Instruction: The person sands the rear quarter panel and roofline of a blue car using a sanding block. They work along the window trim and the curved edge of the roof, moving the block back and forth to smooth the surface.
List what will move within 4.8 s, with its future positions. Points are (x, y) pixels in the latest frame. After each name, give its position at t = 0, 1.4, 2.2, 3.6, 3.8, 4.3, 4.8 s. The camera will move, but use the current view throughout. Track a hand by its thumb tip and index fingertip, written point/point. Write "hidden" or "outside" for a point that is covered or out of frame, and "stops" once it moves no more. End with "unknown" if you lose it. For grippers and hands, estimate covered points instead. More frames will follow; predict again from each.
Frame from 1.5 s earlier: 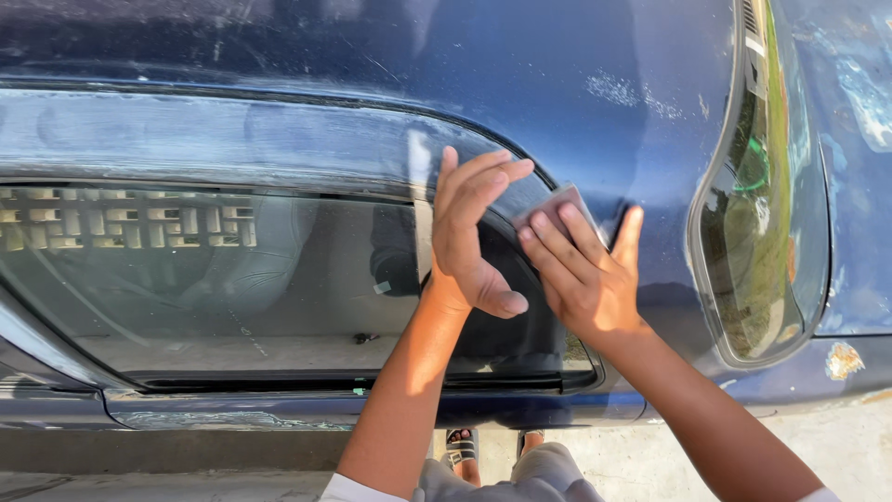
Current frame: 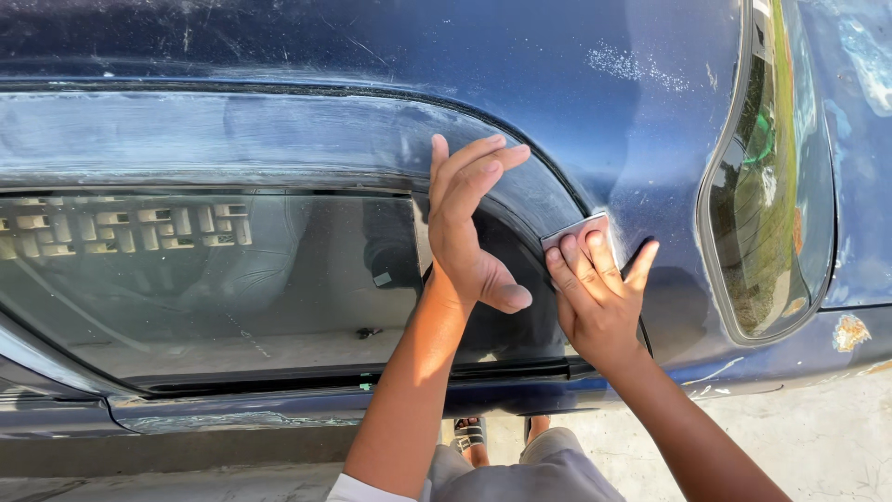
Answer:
folded pinkish-brown sandpaper pad: (585, 251) (636, 322) (632, 348) (630, 314) (631, 319) (616, 321) (605, 297)
left hand: (533, 321)/(503, 160) (577, 268)/(557, 178) (620, 361)/(607, 339) (637, 335)/(637, 313) (642, 330)/(633, 308) (648, 328)/(619, 313) (632, 309)/(610, 294)
right hand: (558, 276)/(546, 252) (631, 354)/(615, 330) (738, 398)/(711, 352) (705, 350)/(680, 336) (713, 360)/(684, 347) (728, 357)/(698, 352) (728, 362)/(702, 361)

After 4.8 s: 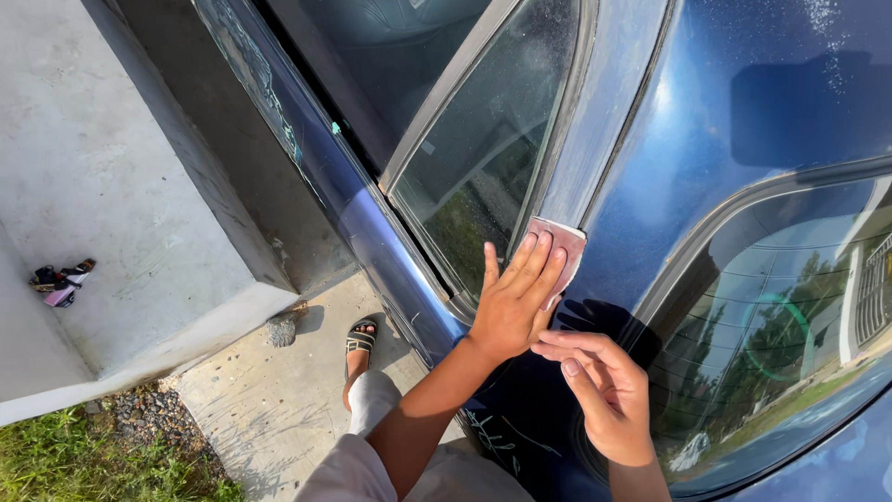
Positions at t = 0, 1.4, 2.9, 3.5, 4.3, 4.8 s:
folded pinkish-brown sandpaper pad: (552, 257) (554, 263) (543, 258) (528, 303) (551, 260) (575, 219)
left hand: (555, 292)/(559, 254) (557, 299)/(561, 260) (548, 294)/(552, 254) (534, 336)/(538, 299) (542, 295)/(556, 258) (569, 259)/(582, 210)
right hand: (567, 362)/(553, 341) (599, 348)/(595, 320) (579, 360)/(573, 327) (594, 373)/(582, 341) (572, 353)/(574, 317) (595, 343)/(601, 310)

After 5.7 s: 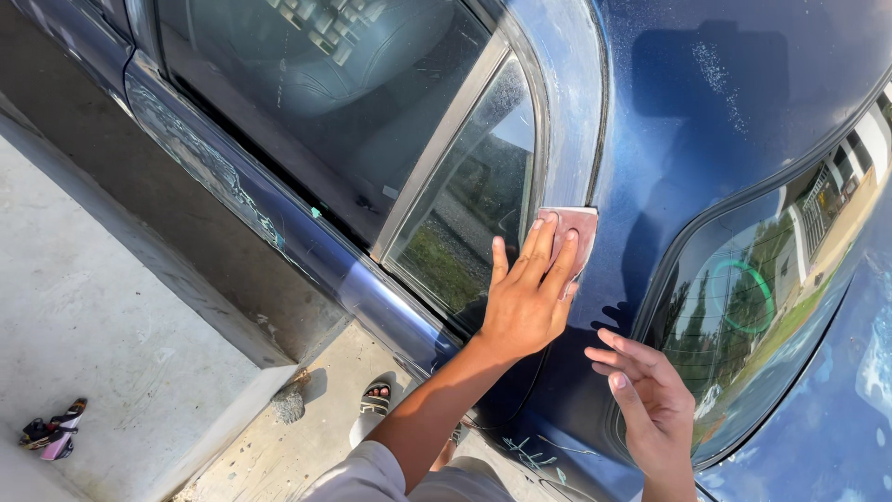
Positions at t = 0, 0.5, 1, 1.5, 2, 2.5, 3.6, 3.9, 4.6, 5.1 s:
folded pinkish-brown sandpaper pad: (564, 245) (560, 264) (567, 219) (547, 276) (540, 312) (548, 261) (536, 343) (527, 360) (542, 333) (522, 377)
left hand: (570, 280)/(573, 237) (560, 298)/(564, 257) (571, 255)/(572, 208) (550, 312)/(555, 273) (549, 334)/(551, 300) (556, 286)/(555, 249) (546, 364)/(542, 332) (541, 381)/(536, 351) (548, 357)/(550, 328) (534, 398)/(530, 370)
right hand: (616, 374)/(615, 342) (606, 348)/(609, 315) (592, 342)/(600, 310) (601, 306)/(603, 287) (597, 309)/(595, 303) (594, 323)/(594, 317) (595, 341)/(592, 321) (600, 346)/(592, 326) (602, 352)/(591, 327) (609, 355)/(591, 329)

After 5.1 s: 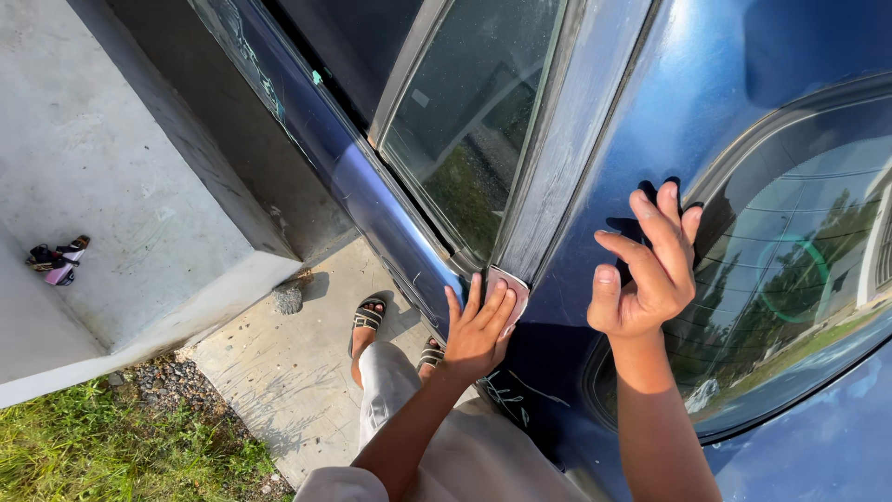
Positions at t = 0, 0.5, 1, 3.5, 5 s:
folded pinkish-brown sandpaper pad: (506, 297) (514, 274) (536, 247) (521, 278) (512, 282)
left hand: (514, 323)/(516, 291) (525, 304)/(523, 269) (543, 282)/(545, 242) (520, 299)/(516, 262) (521, 307)/(521, 272)
right hand: (603, 269)/(593, 243) (555, 270)/(550, 245) (544, 307)/(546, 280) (471, 305)/(505, 259) (594, 304)/(594, 287)

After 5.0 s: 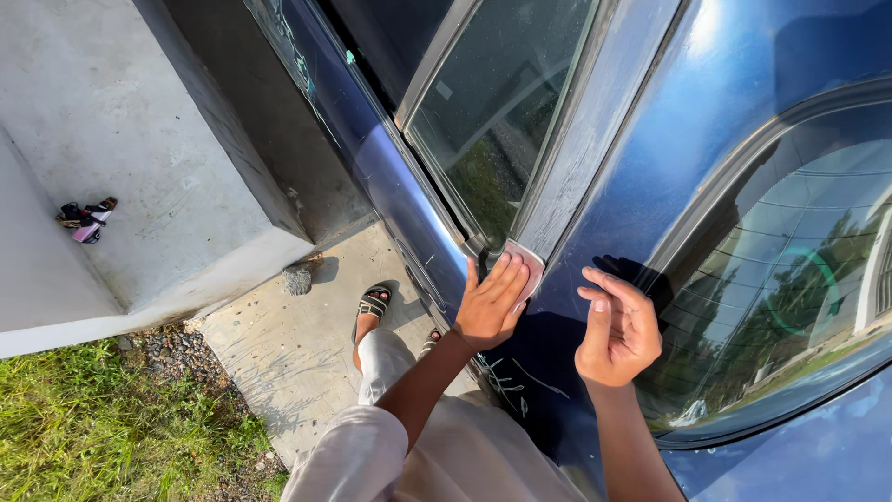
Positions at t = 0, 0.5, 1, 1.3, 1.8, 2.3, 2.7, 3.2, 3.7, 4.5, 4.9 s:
folded pinkish-brown sandpaper pad: (519, 272) (513, 288) (538, 248) (528, 279) (540, 248) (506, 301) (503, 293) (524, 269) (497, 297) (539, 261) (514, 275)
left hand: (525, 296)/(528, 263) (523, 313)/(524, 280) (540, 293)/(542, 256) (536, 307)/(538, 271) (539, 288)/(542, 252) (512, 319)/(514, 290) (509, 316)/(511, 286) (524, 304)/(524, 268) (507, 316)/(508, 282) (539, 303)/(544, 270) (518, 308)/(523, 275)
right hand: (596, 291)/(597, 274) (582, 286)/(585, 271) (581, 287)/(579, 271) (588, 286)/(584, 271) (603, 284)/(598, 272) (600, 292)/(596, 281) (613, 300)/(611, 289) (599, 304)/(596, 293) (608, 309)/(606, 299) (600, 317)/(598, 307) (617, 323)/(614, 316)

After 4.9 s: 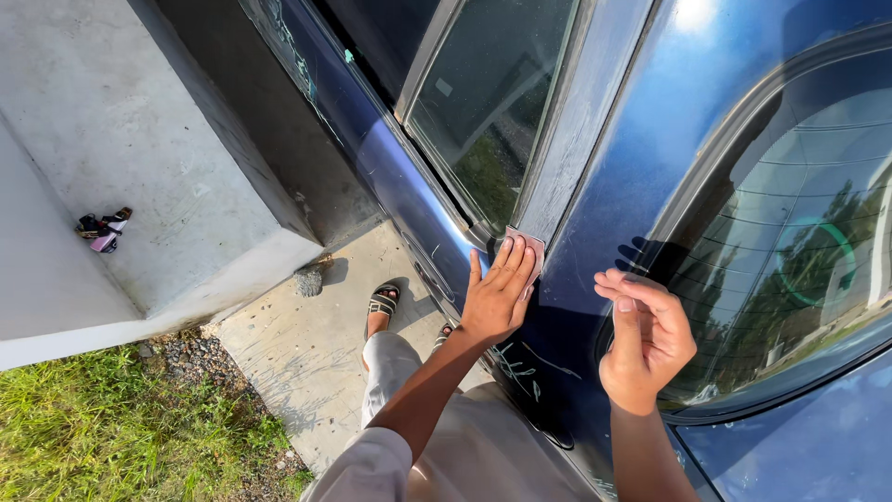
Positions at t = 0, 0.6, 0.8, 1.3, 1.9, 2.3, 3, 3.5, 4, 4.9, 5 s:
folded pinkish-brown sandpaper pad: (521, 258) (506, 292) (521, 262) (521, 266) (504, 290) (508, 288) (566, 171) (569, 135) (564, 191) (438, 171) (459, 157)
left hand: (526, 291)/(529, 258) (518, 309)/(521, 278) (529, 292)/(530, 257) (531, 291)/(533, 256) (518, 315)/(521, 282) (517, 315)/(522, 283) (564, 217)/(573, 169) (573, 182)/(586, 131) (554, 221)/(578, 170) (458, 206)/(446, 149) (448, 200)/(450, 146)
right hand: (625, 294)/(621, 288) (628, 298)/(623, 291) (629, 293)/(624, 287) (569, 275)/(566, 255) (583, 274)/(580, 254) (590, 280)/(589, 263) (618, 279)/(617, 257) (653, 275)/(653, 255) (659, 278)/(656, 256) (530, 237)/(544, 162) (453, 214)/(484, 143)

